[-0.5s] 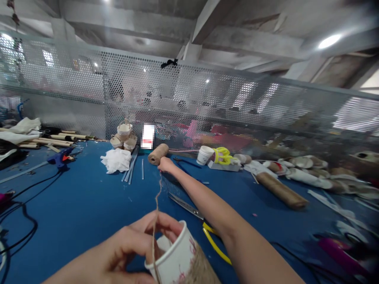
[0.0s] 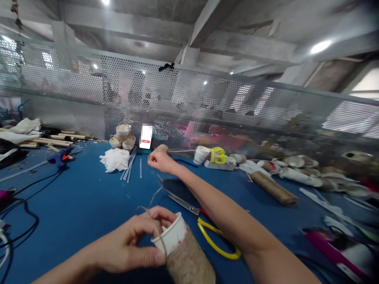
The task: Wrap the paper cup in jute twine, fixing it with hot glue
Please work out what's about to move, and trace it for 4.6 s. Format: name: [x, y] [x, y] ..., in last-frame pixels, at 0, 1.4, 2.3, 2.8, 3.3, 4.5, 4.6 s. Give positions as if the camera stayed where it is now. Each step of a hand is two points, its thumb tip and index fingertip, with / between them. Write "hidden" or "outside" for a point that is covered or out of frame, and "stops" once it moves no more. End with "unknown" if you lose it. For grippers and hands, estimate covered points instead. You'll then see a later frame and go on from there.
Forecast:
twine-wrapped paper cup: [185, 254] [167, 209] [160, 201] [160, 202] [161, 203] stops
blue hot glue gun: hidden [191, 182] [203, 221] [201, 221] [203, 223] [206, 222] [206, 224]
jute twine strand: [158, 189] [154, 182] stops
left hand: [167, 257]/[167, 263] [159, 212]/[157, 214] [156, 205]/[155, 211] [156, 206]/[155, 212] [156, 207]/[154, 214] stops
right hand: [148, 161]/[148, 157] [192, 187]/[193, 185] [197, 236]/[188, 226] [198, 221]/[182, 226] [189, 223]/[193, 227] stops

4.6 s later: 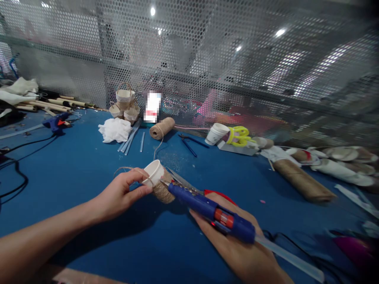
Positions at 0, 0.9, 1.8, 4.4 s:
twine-wrapped paper cup: [160, 181] [161, 185] [159, 184] [165, 189]
blue hot glue gun: [212, 211] [213, 209] [207, 215] [223, 200]
right hand: [193, 207]/[197, 213] [196, 207]/[200, 215] [192, 210]/[195, 218] [216, 211]/[199, 204]

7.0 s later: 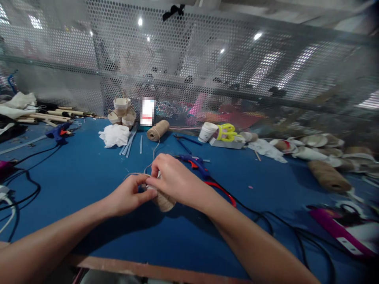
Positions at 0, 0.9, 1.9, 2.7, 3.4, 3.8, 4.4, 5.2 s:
twine-wrapped paper cup: [165, 199] [170, 199] [173, 201] [160, 197] [158, 196] [159, 195] [158, 183] [160, 201]
jute twine strand: [150, 164] [160, 163] [158, 157] [146, 166] [147, 166] [149, 161] [149, 159] [147, 163]
left hand: [157, 191]/[157, 192] [162, 197]/[156, 201] [159, 198]/[157, 202] [160, 198]/[153, 193] [159, 197]/[152, 192] [160, 195]/[156, 183] [163, 188]/[168, 182] [162, 195]/[156, 188]
right hand: [149, 178]/[153, 179] [175, 167]/[174, 176] [175, 171]/[178, 177] [166, 177]/[171, 181] [168, 178]/[173, 185] [169, 180]/[175, 185] [170, 172]/[173, 176] [165, 186]/[171, 191]

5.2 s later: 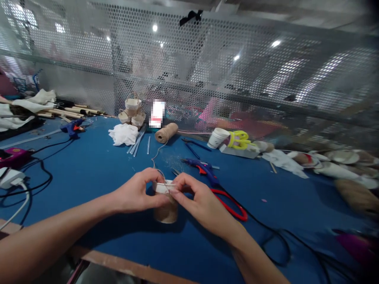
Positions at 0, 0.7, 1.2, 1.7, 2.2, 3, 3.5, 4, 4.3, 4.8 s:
twine-wrapped paper cup: [166, 203] [162, 202] [152, 189] [154, 201] [155, 183] [148, 168] [151, 170] stops
large scissors with red and yellow handles: [228, 205] [228, 205] [228, 205] [228, 205] [228, 205] [206, 192] [207, 198] [247, 185] [214, 172] [216, 169]
jute twine strand: [155, 163] [153, 162] [162, 155] [162, 161] [165, 150] stops
left hand: [168, 198]/[162, 190] [167, 194]/[159, 194] [154, 190]/[157, 189] [157, 204]/[156, 202] [163, 185]/[163, 176] [156, 167]/[155, 163] [157, 169]/[156, 164] [156, 168]/[156, 163] [157, 170]/[157, 165] [157, 171]/[159, 166]
right hand: [172, 188]/[177, 194] [171, 185]/[177, 191] [181, 175]/[181, 166] [162, 200]/[162, 206] [166, 185]/[164, 188] [211, 189]/[206, 184] [223, 215]/[209, 190] [229, 182]/[222, 171] [213, 175]/[215, 169] [216, 170]/[217, 167]

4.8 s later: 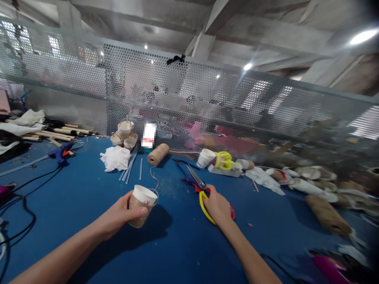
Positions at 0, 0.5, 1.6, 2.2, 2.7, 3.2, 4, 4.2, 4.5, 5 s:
large scissors with red and yellow handles: [204, 192] [201, 179] [177, 211] [178, 216] [179, 218] [181, 221] [182, 221] [179, 219] [179, 221] [180, 226]
left hand: [148, 208]/[150, 196] [147, 208]/[148, 195] [151, 209]/[148, 194] [151, 213]/[148, 198] [151, 214]/[148, 198] [151, 212]/[147, 195] [150, 214]/[145, 191] stops
right hand: [205, 193]/[206, 189] [192, 184]/[198, 176] [166, 229]/[173, 210] [168, 231]/[172, 214] [169, 233]/[172, 216] [170, 235]/[174, 220] [173, 243]/[177, 218] [169, 242]/[175, 220] [170, 238]/[175, 224] [172, 239]/[175, 225]

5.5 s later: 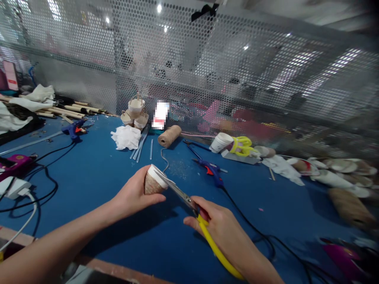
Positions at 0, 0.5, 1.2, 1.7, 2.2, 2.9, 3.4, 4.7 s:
twine-wrapped paper cup: [155, 182] [153, 186] [154, 184] [154, 184] [156, 184] [155, 182] [155, 183] [155, 190]
left hand: [163, 195]/[156, 168] [165, 190]/[161, 182] [166, 192]/[159, 178] [166, 192]/[159, 178] [164, 194]/[158, 176] [166, 195]/[158, 174] [166, 195]/[158, 173] [168, 199]/[161, 189]
right hand: [184, 217]/[188, 208] [184, 222]/[189, 204] [187, 221]/[190, 210] [187, 221]/[189, 212] [183, 225]/[186, 205] [180, 217]/[184, 206] [180, 216]/[184, 209] [187, 222]/[190, 210]

